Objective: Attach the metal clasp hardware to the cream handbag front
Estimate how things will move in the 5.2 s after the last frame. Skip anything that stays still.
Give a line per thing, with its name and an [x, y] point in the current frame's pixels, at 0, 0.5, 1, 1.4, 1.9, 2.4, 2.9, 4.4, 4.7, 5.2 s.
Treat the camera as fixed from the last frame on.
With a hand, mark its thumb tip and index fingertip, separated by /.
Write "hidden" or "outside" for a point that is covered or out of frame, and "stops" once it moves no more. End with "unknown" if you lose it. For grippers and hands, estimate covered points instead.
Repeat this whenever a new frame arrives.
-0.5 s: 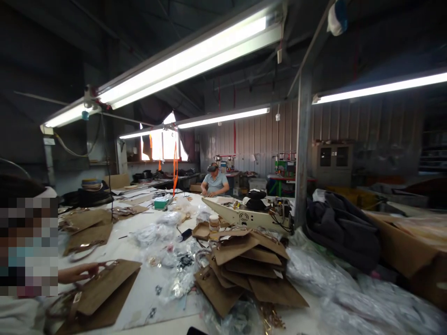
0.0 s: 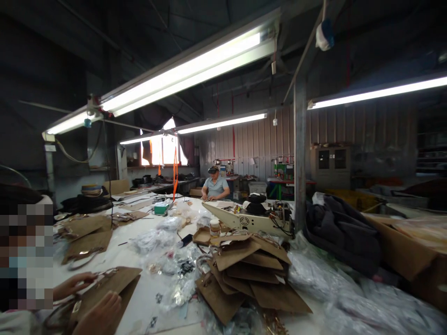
left hand: [163, 315]/[170, 277] outside outside outside outside outside outside outside outside outside

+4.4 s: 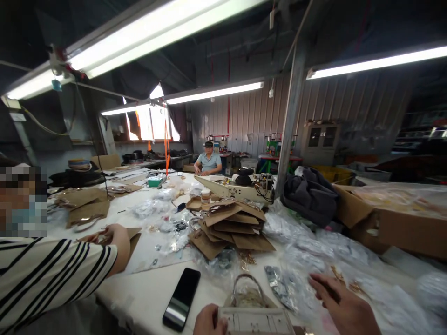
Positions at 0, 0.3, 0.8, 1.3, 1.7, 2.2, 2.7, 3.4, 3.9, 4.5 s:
cream handbag front with handle: [255, 321] outside outside outside outside outside outside outside outside outside
small metal clasp plate: hidden hidden [259, 332] [257, 319] [255, 320] [254, 318] [256, 322] [258, 319] [261, 315] hidden
left hand: [223, 320]/[222, 317] [224, 314]/[225, 318] [228, 315]/[229, 297] [227, 315]/[230, 302] [226, 316]/[230, 303] [227, 315]/[230, 303] [227, 314]/[229, 303] [235, 301]/[235, 282] [244, 323]/[243, 304] [239, 324]/[245, 311]
right hand: [309, 280]/[306, 275] outside outside/[257, 329] [261, 316]/[257, 320] [258, 315]/[252, 318] [259, 315]/[253, 318] [262, 324]/[254, 328] [259, 319]/[254, 321] [267, 314]/[260, 312] [268, 317]/[258, 312]

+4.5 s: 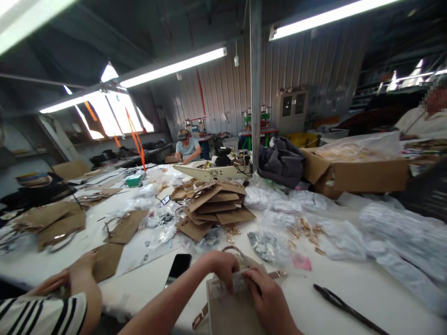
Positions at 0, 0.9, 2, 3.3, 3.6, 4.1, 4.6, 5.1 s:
cream handbag front with handle: [234, 309] [253, 332] [251, 334] [248, 333] outside [233, 306] [232, 297] [253, 322]
black metal hand tool: [348, 310] [348, 310] [348, 310] [348, 310] [348, 310] [348, 310] [348, 310] [332, 296]
left hand: [226, 290]/[231, 278] [234, 291]/[238, 283] [235, 293]/[240, 283] [232, 294]/[242, 286] [235, 295]/[242, 287] [235, 296]/[238, 284] [243, 296]/[238, 282] [236, 290]/[237, 285]
right hand: [249, 278]/[240, 276] [247, 280]/[240, 279] [245, 280]/[238, 283] [249, 292]/[239, 294] stops

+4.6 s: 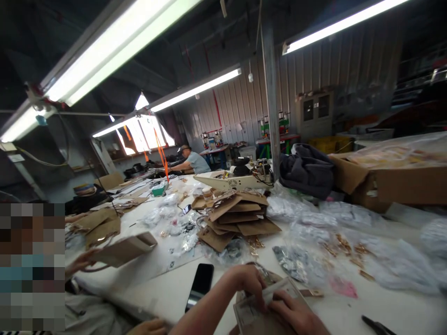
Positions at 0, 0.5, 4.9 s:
cream handbag front with handle: [262, 316] outside [258, 293]
black metal hand tool: [379, 327] [388, 331] hidden
left hand: [274, 316]/[267, 300] [266, 309]/[267, 304] [271, 315]/[269, 300]

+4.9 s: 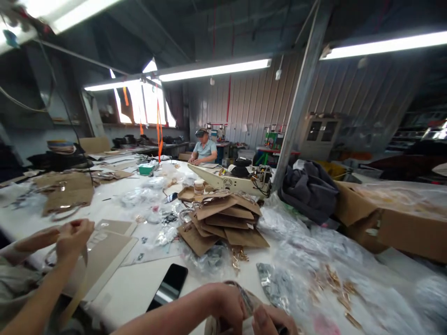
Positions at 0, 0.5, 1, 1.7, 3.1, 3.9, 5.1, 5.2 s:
cream handbag front with handle: [234, 324] outside outside outside outside outside outside outside
black metal hand tool: hidden hidden [271, 325] [266, 334] [260, 330] [265, 325] outside outside
left hand: outside/[245, 334] outside outside outside outside outside outside outside

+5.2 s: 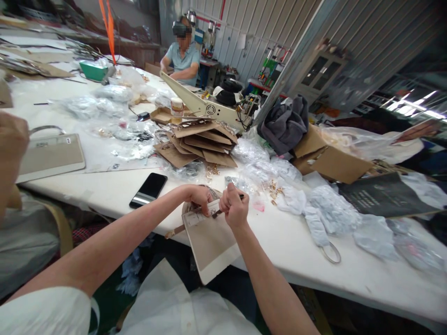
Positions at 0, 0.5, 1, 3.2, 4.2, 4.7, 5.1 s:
black metal hand tool: [226, 207] [212, 202] [225, 202] hidden [224, 200] hidden hidden
right hand: [232, 183]/[232, 204] [202, 166]/[209, 183] [230, 179]/[231, 201] unknown

